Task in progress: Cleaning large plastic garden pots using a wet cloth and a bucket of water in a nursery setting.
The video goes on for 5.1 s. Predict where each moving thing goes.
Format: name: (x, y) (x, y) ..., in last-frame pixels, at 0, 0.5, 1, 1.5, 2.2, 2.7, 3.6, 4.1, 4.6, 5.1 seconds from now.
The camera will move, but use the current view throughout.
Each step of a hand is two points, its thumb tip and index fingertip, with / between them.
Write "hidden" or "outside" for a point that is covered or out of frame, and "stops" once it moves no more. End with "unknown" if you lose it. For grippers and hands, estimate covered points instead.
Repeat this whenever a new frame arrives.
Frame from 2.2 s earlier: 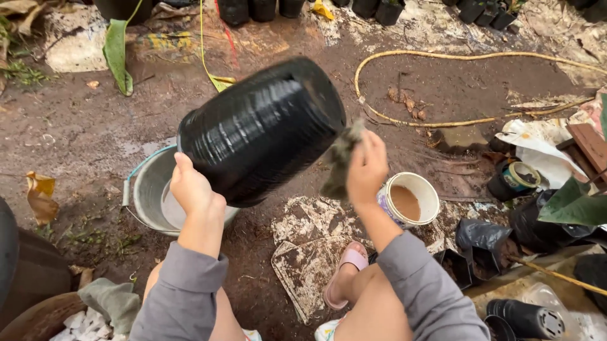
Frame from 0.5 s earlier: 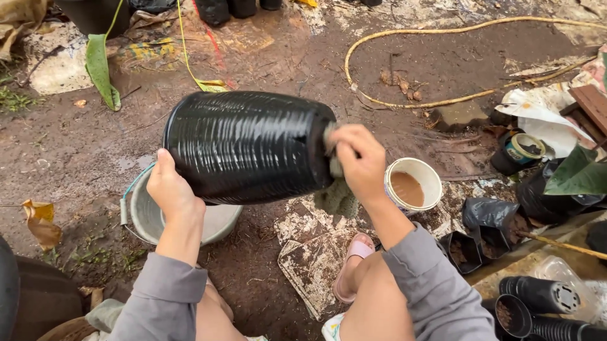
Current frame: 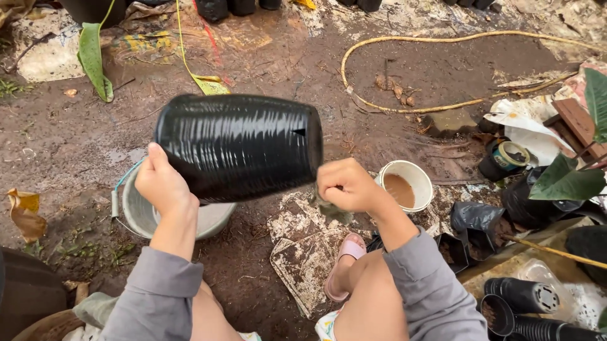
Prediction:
large black plastic pot: (237, 148) (249, 157) (244, 158) (212, 132) (228, 144) (238, 150) (244, 126) (253, 141) (234, 132) (273, 147)
olive green cleaning cloth: (332, 204) (299, 149) (327, 169) (297, 189) (312, 181) (330, 131) (247, 191) (291, 122) (318, 158) (340, 189)
left hand: (153, 152)/(172, 164) (168, 154)/(186, 166) (159, 150)/(176, 165) (120, 145)/(141, 153) (138, 144)/(153, 151) (147, 143)/(160, 156) (158, 144)/(182, 166) (199, 153)/(217, 173) (181, 156)/(196, 170) (293, 206)/(292, 208)
right hand: (324, 186)/(329, 200) (315, 160)/(308, 139) (336, 120)/(333, 119) (305, 178)/(303, 178) (317, 168)/(314, 157) (346, 149)/(346, 129) (262, 193)/(255, 190) (293, 140)/(295, 131) (333, 134)/(328, 129) (331, 159)/(334, 145)

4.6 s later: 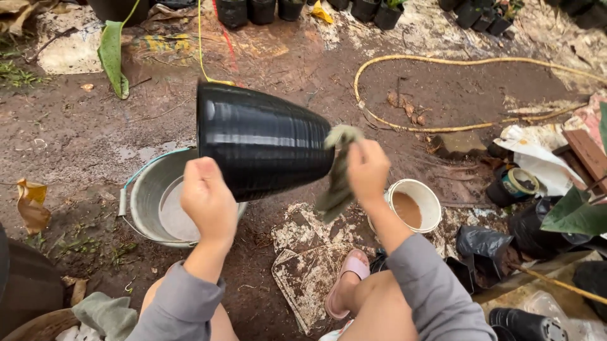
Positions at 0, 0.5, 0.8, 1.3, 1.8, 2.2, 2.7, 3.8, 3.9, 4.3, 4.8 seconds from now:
large black plastic pot: (261, 140) (295, 157) (315, 142) (278, 175) (270, 186) (267, 187) (297, 193) (293, 195) (297, 196) (279, 192) (285, 202)
olive green cleaning cloth: (339, 170) (358, 204) (386, 168) (352, 193) (293, 196) (263, 226) (299, 214) (337, 202) (335, 203) (274, 218) (313, 221)
left hand: (208, 160)/(220, 176) (314, 219)/(312, 220) (310, 220)/(290, 207) (280, 224)/(265, 212) (278, 236)/(236, 224) (257, 239)/(255, 232) (276, 243)/(240, 227) (286, 247)/(278, 230) (289, 247)/(280, 231) (280, 240)/(286, 230) (268, 225)/(271, 233)
right hand: (355, 148)/(350, 143) (352, 173)/(355, 159) (370, 173)/(372, 168) (352, 166)/(368, 163) (305, 195)/(295, 181) (251, 237)/(240, 217) (275, 209)/(274, 196) (297, 201)/(302, 195) (296, 190)/(302, 184) (283, 258)/(274, 223) (315, 232)/(314, 234)

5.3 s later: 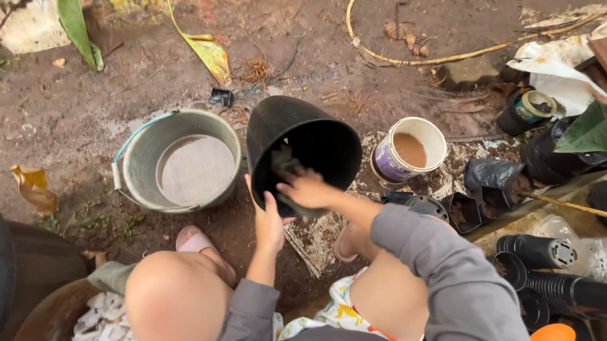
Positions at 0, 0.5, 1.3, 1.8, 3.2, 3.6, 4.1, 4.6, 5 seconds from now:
large black plastic pot: (302, 154) (309, 144) (303, 137) (275, 138) (300, 148) (313, 147) (303, 148) (298, 150) (291, 144)
olive green cleaning cloth: (289, 170) (287, 165) (282, 156) (297, 164) (268, 166) (266, 171) (264, 176) (270, 190) (297, 202)
left hand: (262, 186)/(243, 174) (281, 198)/(250, 173) (267, 194)/(273, 181) (268, 181)/(263, 175) (290, 201)/(278, 181) (295, 203)/(285, 186) (301, 209)/(295, 190) (234, 197)/(287, 179) (269, 194)/(287, 186)
right hand: (273, 185)/(280, 171) (300, 144)/(298, 139) (272, 167)/(276, 160) (293, 183)/(291, 181) (272, 175)/(269, 162) (302, 154)/(307, 153) (258, 172)/(261, 153) (261, 187)/(250, 172) (280, 197)/(266, 184)

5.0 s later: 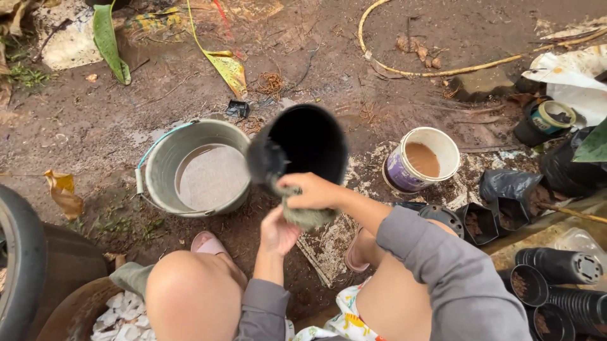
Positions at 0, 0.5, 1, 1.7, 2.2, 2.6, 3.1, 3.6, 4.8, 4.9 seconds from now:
large black plastic pot: (299, 153) (271, 172) (254, 178) (278, 179) (281, 172) (282, 169) (241, 167) (271, 150) (242, 162) (223, 164)
olive green cleaning cloth: (303, 208) (280, 198) (301, 196) (255, 166) (257, 173) (269, 150) (233, 194) hidden (277, 213) (294, 208)
left hand: (278, 201)/(295, 194) (231, 208)/(263, 190) (232, 210)/(243, 205) (266, 221)/(242, 209) (268, 216)/(232, 191) (275, 213)/(239, 199) (257, 214)/(224, 205) (271, 217)/(235, 197) (251, 210)/(235, 204) (243, 206)/(231, 195)
right hand: (287, 203)/(274, 191) (289, 222)/(276, 217) (288, 214)/(285, 217) (257, 182)/(268, 154) (264, 187)/(257, 172) (273, 171)/(271, 155) (257, 200)/(240, 198) (244, 182)/(241, 175) (312, 208)/(287, 208) (327, 201)/(306, 200)

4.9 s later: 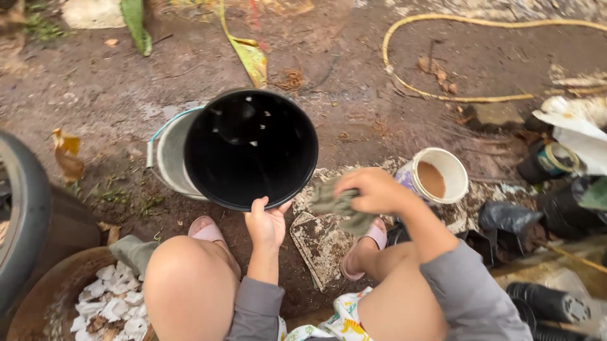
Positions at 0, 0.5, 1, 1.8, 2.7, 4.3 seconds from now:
large black plastic pot: (251, 149) (261, 139) (294, 154) (267, 145) (174, 81) outside
olive green cleaning cloth: (337, 202) (369, 137) (360, 123) (453, 176) (281, 171) (281, 171)
left hand: (265, 193)/(254, 181) (277, 198)/(288, 176) (294, 216)/(305, 207) (284, 200)/(276, 184) (206, 153)/(202, 133) outside
right hand: (354, 202)/(333, 197) (382, 156)/(376, 130) (375, 134)/(370, 111) (469, 152)/(478, 141) (275, 152)/(276, 144) outside

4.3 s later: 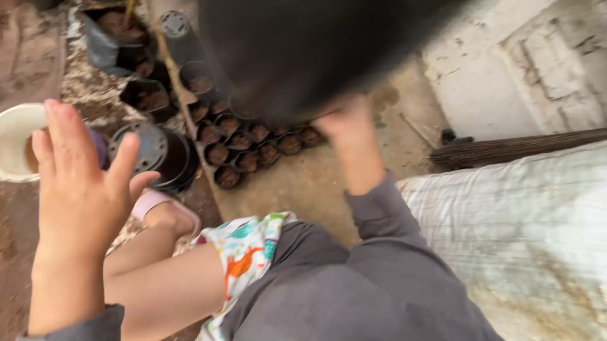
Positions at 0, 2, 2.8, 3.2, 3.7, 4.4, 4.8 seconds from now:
olive green cleaning cloth: (88, 317) (88, 317) (88, 317) (88, 317) outside outside outside
left hand: (155, 172)/(121, 145) outside outside outside outside outside outside
right hand: (296, 71)/(284, 67) (210, 92)/(251, 71) outside outside outside outside outside

